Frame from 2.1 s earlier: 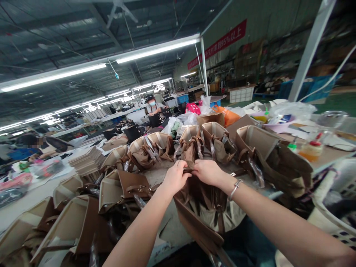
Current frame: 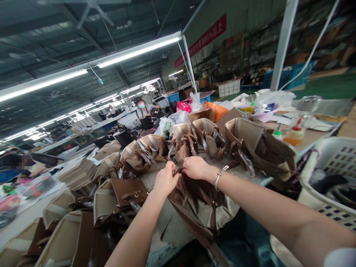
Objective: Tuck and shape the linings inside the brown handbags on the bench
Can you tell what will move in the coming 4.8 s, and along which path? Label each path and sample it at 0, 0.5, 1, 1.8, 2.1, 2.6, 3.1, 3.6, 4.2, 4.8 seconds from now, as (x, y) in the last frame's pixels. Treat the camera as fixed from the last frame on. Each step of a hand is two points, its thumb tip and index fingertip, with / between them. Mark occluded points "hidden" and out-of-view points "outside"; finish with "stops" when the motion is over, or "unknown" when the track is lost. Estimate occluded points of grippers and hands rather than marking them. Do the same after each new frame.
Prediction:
brown handbag with olive lining: (199, 204) (198, 203) (202, 199) (201, 198) (201, 196) (199, 198) stops
left hand: (179, 176)/(175, 168) (171, 181)/(173, 167) (181, 169)/(179, 171) (181, 168)/(179, 168) (184, 176)/(177, 166) (179, 175)/(176, 171) (179, 173)/(177, 172) (179, 173)/(177, 171) (177, 169)/(176, 172) (177, 168)/(176, 171)
right hand: (182, 171)/(186, 171) (187, 170)/(191, 170) (187, 169)/(192, 170) (184, 169)/(190, 170) (186, 164)/(191, 167) (186, 164)/(191, 167) (187, 163)/(190, 166) (187, 164)/(190, 166) (187, 164)/(189, 167) (183, 169)/(187, 165)

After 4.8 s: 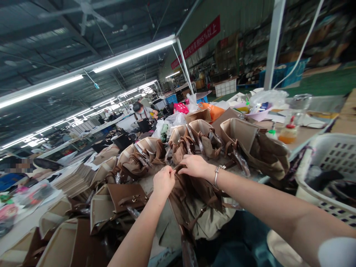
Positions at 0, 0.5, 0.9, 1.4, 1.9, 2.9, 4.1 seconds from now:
left hand: (173, 171)/(172, 174) (173, 177)/(169, 171) (175, 178)/(173, 175) (173, 176)/(173, 176) (172, 174)/(173, 177) (172, 172)/(170, 169) (175, 172)/(175, 175)

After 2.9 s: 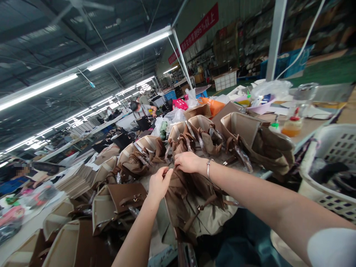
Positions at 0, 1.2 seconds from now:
left hand: (172, 171)/(171, 168) (176, 170)/(176, 173)

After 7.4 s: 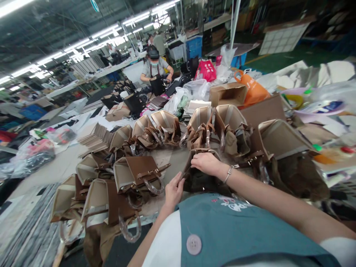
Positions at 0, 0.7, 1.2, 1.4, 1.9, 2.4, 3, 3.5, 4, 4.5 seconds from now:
brown handbag with olive lining: (205, 179) (204, 177) (203, 177) (201, 177) (199, 175) (199, 176) (199, 175) (199, 175) (202, 174) (204, 173)
left hand: (183, 180)/(183, 174) (182, 179)/(183, 173) (182, 177)/(183, 177) (182, 174)/(181, 180) (179, 171)/(181, 171) (183, 174)/(183, 170) (180, 171)/(182, 170) (181, 172)/(182, 171) (184, 161)/(186, 165) (185, 161)/(186, 166)
right hand: (192, 166)/(195, 166) (188, 163)/(190, 163) (187, 163)/(186, 160) (186, 162)/(186, 162) (184, 159)/(185, 160) (185, 159)/(185, 159) (187, 157)/(184, 154) (186, 156)/(187, 156) (190, 155)/(189, 153) (192, 150)/(192, 149)

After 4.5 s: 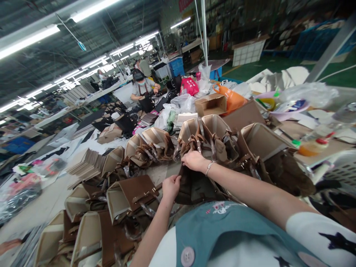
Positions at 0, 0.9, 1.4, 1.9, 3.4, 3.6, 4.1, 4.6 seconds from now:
brown handbag with olive lining: (199, 185) (200, 186) (198, 186) (198, 185) (203, 191) (203, 192) (206, 190) (200, 186)
left hand: (179, 176)/(181, 181) (183, 168)/(185, 171) (186, 169)/(185, 163) (182, 164)/(182, 167) (178, 193)/(178, 203) (183, 198)/(185, 211) (201, 196)/(197, 208) (200, 192)/(194, 192)
right hand: (184, 164)/(185, 163) (185, 163)/(187, 162) (184, 161)/(186, 162) (205, 174)/(202, 156) (222, 187)/(218, 183) (215, 177)/(212, 176) (213, 173)/(209, 168) (208, 165)/(212, 168)

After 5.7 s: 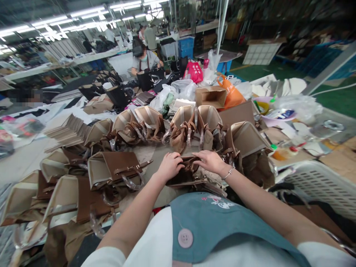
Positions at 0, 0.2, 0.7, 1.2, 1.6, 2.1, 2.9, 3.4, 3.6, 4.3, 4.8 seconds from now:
brown handbag with olive lining: (190, 176) (188, 175) (186, 173) (186, 173) (182, 175) (183, 175) (180, 175) (180, 175) (181, 175) (180, 172) (185, 175)
left hand: (184, 167)/(183, 164) (181, 161)/(178, 162) (179, 158)/(177, 158) (177, 157)/(177, 157) (178, 158)/(178, 160) (177, 157)/(178, 158) (173, 160)/(173, 161) (173, 157)/(173, 158) (173, 158)/(173, 159) (162, 169)/(163, 154) (174, 161)/(173, 156)
right hand: (195, 163)/(192, 154) (192, 160)/(192, 159) (191, 158)/(194, 160) (190, 157)/(194, 159) (186, 160)/(184, 155) (184, 158)/(189, 161) (181, 158)/(187, 160) (181, 159)/(187, 162) (181, 161)/(187, 161) (182, 158)/(186, 160) (186, 159)/(190, 162)

